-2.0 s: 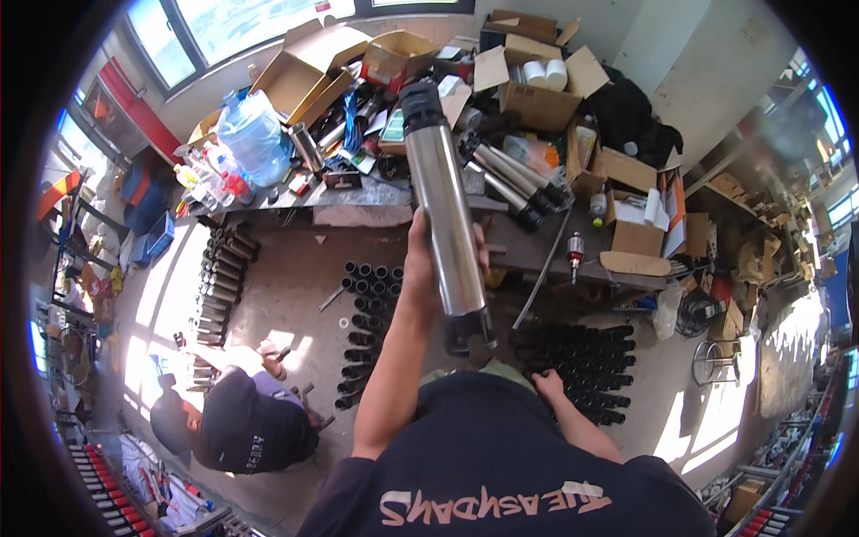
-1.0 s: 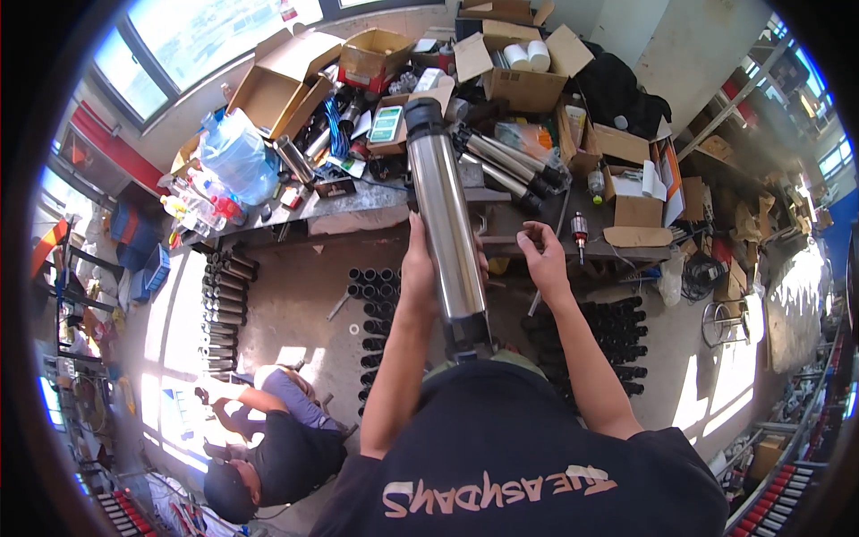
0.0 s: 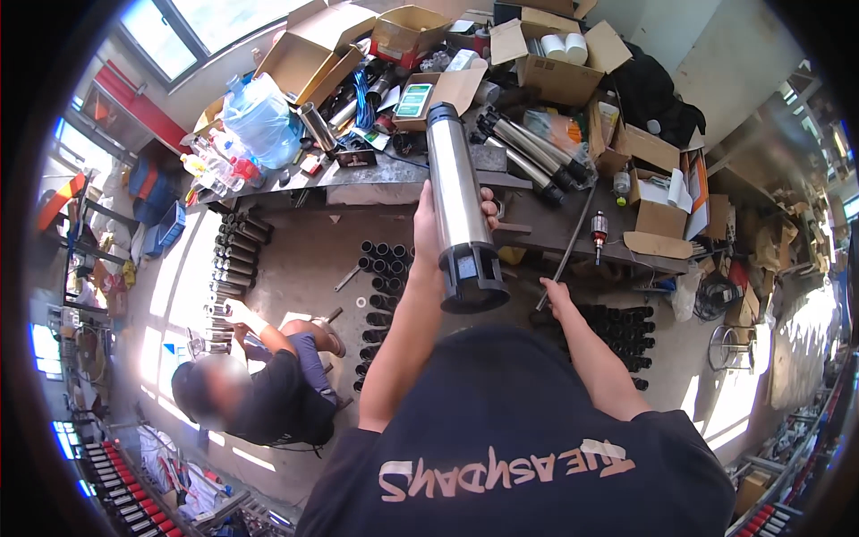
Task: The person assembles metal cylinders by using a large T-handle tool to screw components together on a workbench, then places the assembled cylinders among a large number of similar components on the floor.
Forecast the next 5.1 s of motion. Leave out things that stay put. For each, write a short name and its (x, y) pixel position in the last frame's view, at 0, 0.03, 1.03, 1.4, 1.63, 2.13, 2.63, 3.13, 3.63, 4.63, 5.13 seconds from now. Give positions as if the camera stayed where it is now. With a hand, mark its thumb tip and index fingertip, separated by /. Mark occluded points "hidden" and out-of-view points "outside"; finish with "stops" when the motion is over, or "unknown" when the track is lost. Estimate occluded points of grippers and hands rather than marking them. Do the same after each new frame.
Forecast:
steel cylinder with black end caps: (460, 204) (461, 203) (567, 373) (540, 354) hidden hidden hidden hidden hidden hidden hidden
steel cylinder with black end caps: hidden hidden hidden hidden hidden (362, 394) (392, 379) (459, 165) (487, 150) (493, 147) (504, 146)
long metal rod: (570, 244) (571, 245) (550, 262) (550, 262) (562, 282) (600, 295) (585, 272) (599, 271) (577, 264) (592, 209) (513, 150)
left hand: (428, 180)/(481, 189) (428, 179)/(481, 187) (550, 391)/(570, 367) (437, 372)/(432, 373) (373, 379)/(368, 382) (371, 396)/(358, 401) (372, 419)/(384, 429) (460, 154)/(446, 138) (486, 147)/(497, 117) (520, 153)/(496, 132) (533, 151)/(508, 134)
right hand: (539, 278)/(543, 285) (539, 280)/(543, 286) (573, 376)/(592, 360) (538, 359)/(551, 363) (553, 355)/(564, 361) (608, 302)/(608, 302) (591, 293)/(585, 306) (594, 341)/(592, 358) (580, 357)/(582, 374) (660, 313)/(669, 324) (538, 334)/(536, 300)

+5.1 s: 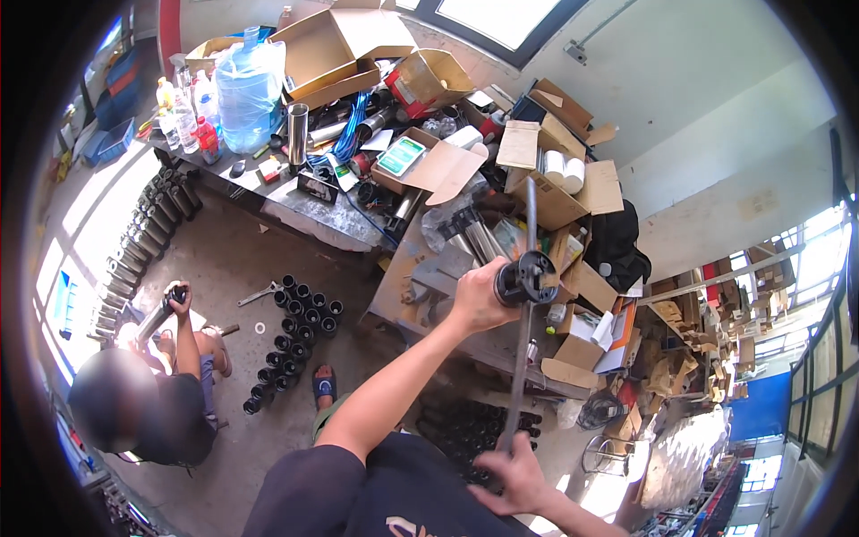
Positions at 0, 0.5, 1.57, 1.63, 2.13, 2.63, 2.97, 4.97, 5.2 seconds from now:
steel cylinder with black end caps: (499, 285) (500, 287) (492, 301) (474, 286) (479, 265) (507, 294) (488, 295) (468, 287) (483, 277)
long metal rod: (526, 320) (520, 300) (601, 279) (558, 265) (509, 282) (526, 292) (476, 253) (478, 239) (487, 236)
left hand: (524, 301)/(509, 275) (516, 308)/(507, 274) (523, 295)/(510, 264) (505, 283)/(491, 253) (497, 274)/(478, 246) (521, 310)/(512, 280) (508, 308)/(500, 283) unknown
right hand: (485, 476)/(493, 451) (516, 184)/(517, 185) (549, 148)/(553, 151) (579, 179)/(579, 184) (427, 435)/(411, 429) (589, 168)/(589, 172) (623, 305)/(616, 317) (553, 349)/(572, 354) (566, 339)/(577, 344)

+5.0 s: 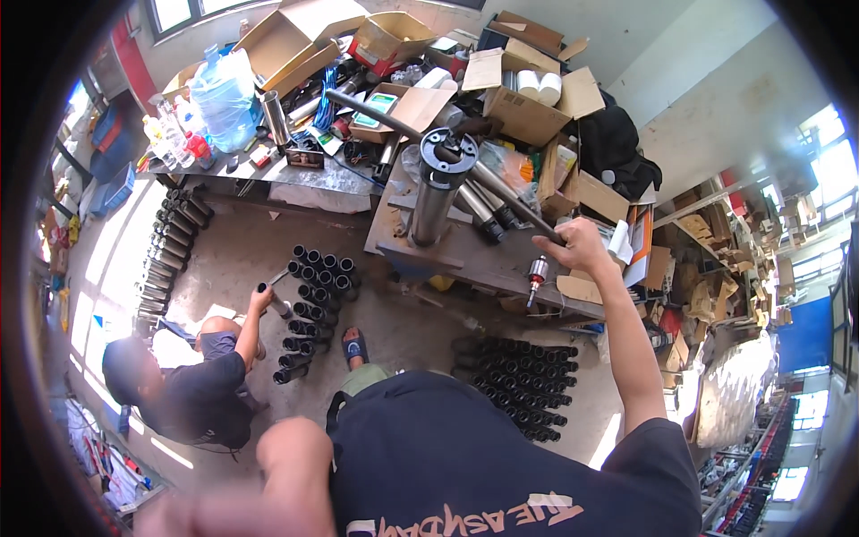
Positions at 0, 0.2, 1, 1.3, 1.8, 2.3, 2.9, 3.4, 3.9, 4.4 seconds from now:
steel cylinder with black end caps: (436, 195) (445, 179) (451, 190) (424, 183) stops
long metal rod: (456, 161) (465, 155) (500, 202) (378, 176) (394, 193) (445, 143) (469, 210) (454, 193) (411, 174) (425, 179)
right hand: (538, 242)/(565, 248) (551, 229)/(568, 236) (397, 346)/(396, 380) (298, 270)/(286, 289) (288, 258)/(282, 277) (521, 99)/(537, 109) (542, 253)/(562, 255) (518, 277)/(540, 290) (327, 296)/(321, 326) (325, 240)/(321, 241)

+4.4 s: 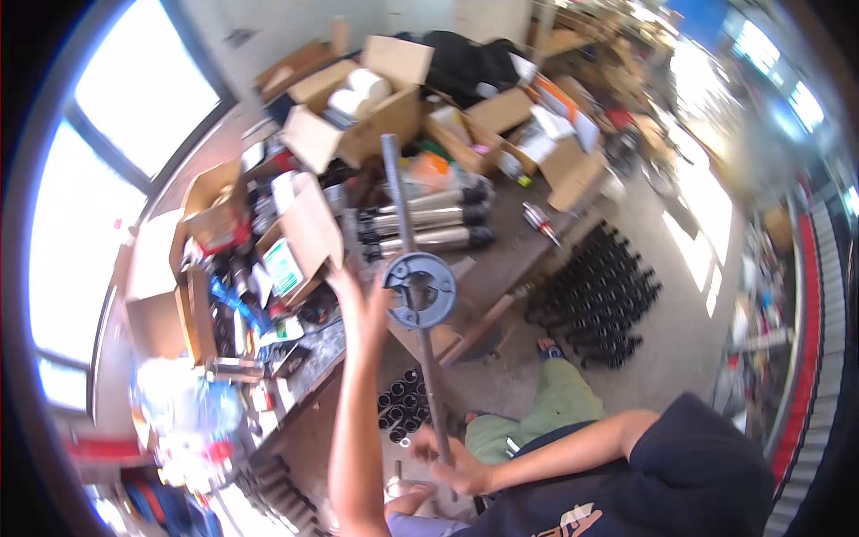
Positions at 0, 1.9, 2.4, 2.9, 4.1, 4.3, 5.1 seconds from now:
steel cylinder with black end caps: (423, 298) (423, 298) (460, 327) (571, 321) (511, 341) (518, 349) (499, 360)
long metal rod: (419, 302) (462, 246) (563, 203) (534, 265) (529, 256) (532, 259) (544, 259)
left hand: (388, 283)/(355, 269) (326, 293)/(287, 297) (424, 320)/(439, 297) (609, 361)/(535, 279) (489, 338)/(511, 310) (490, 347)/(516, 312) (467, 351)/(491, 323)
right hand: (439, 443)/(431, 442) (584, 192)/(584, 172) (637, 195)/(639, 196) (583, 313)/(595, 324) (550, 306)/(556, 314) (555, 309)/(560, 317) (613, 297)/(623, 304)

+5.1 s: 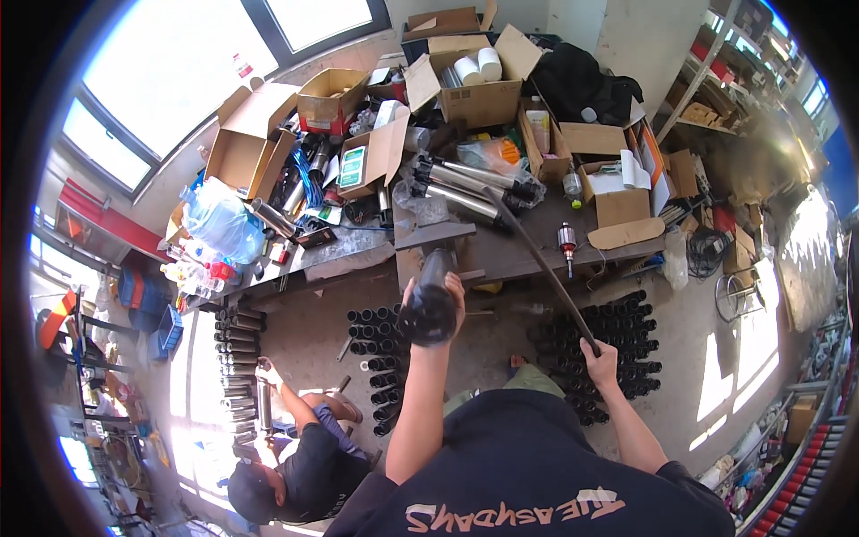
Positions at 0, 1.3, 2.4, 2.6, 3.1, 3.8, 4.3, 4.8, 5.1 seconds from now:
steel cylinder with black end caps: (432, 298) (420, 209) (430, 279) (429, 278) (424, 275) (387, 275) (395, 277) (400, 275) (400, 267)
long metal rod: (544, 268) (534, 190) (550, 281) (550, 280) (539, 263) (533, 271) stops
left hand: (414, 274)/(447, 269) (418, 222)/(434, 250) (394, 265)/(444, 245) (394, 264)/(448, 248) (386, 244)/(437, 256) (358, 258)/(399, 245) (362, 256)/(392, 257) (368, 251)/(409, 253) (377, 240)/(396, 243)
right hand: (584, 340)/(591, 354) (640, 245)/(650, 239) (555, 346)/(559, 353) (557, 337)/(559, 345) (519, 305)/(523, 309) (530, 316)/(538, 321) (539, 313)/(535, 324) (548, 325)/(539, 337) (552, 324)/(541, 338)

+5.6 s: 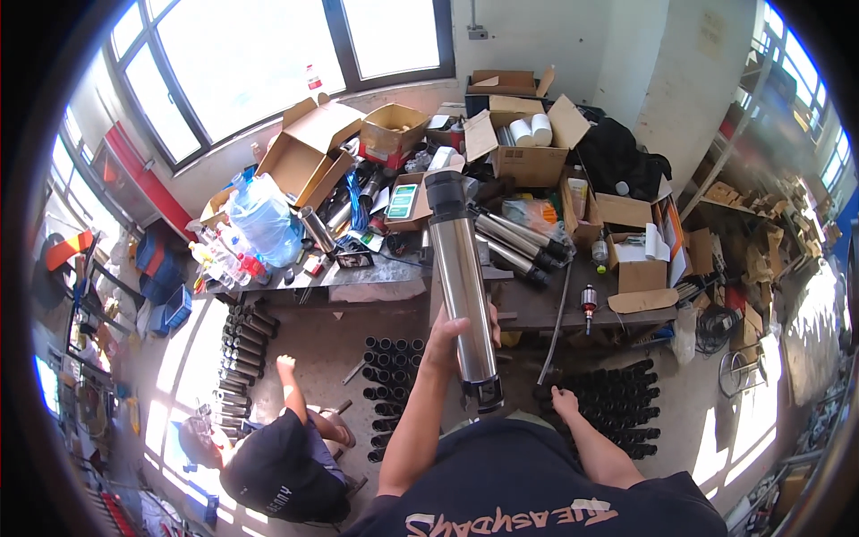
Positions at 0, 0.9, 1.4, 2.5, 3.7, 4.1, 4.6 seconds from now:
steel cylinder with black end caps: (463, 289) (534, 436) hidden hidden hidden hidden hidden
steel cylinder with black end caps: hidden hidden (383, 445) (409, 325) (481, 247) (470, 235) (468, 247)
long metal rod: (558, 322) (558, 322) (579, 347) (585, 341) (547, 317) (487, 267) (534, 173)
left hand: (467, 320)/(484, 298) (463, 454)/(456, 449) (393, 460)/(382, 454) (442, 326)/(420, 306) (509, 251)/(489, 230) (494, 242)/(476, 221) (487, 236)/(464, 224)
right hand: (554, 385)/(555, 395) (532, 441)/(546, 441) (570, 430)/(574, 435) (593, 404)/(594, 421) (600, 408)/(604, 419) (531, 417)/(514, 385) (373, 159)/(365, 159)

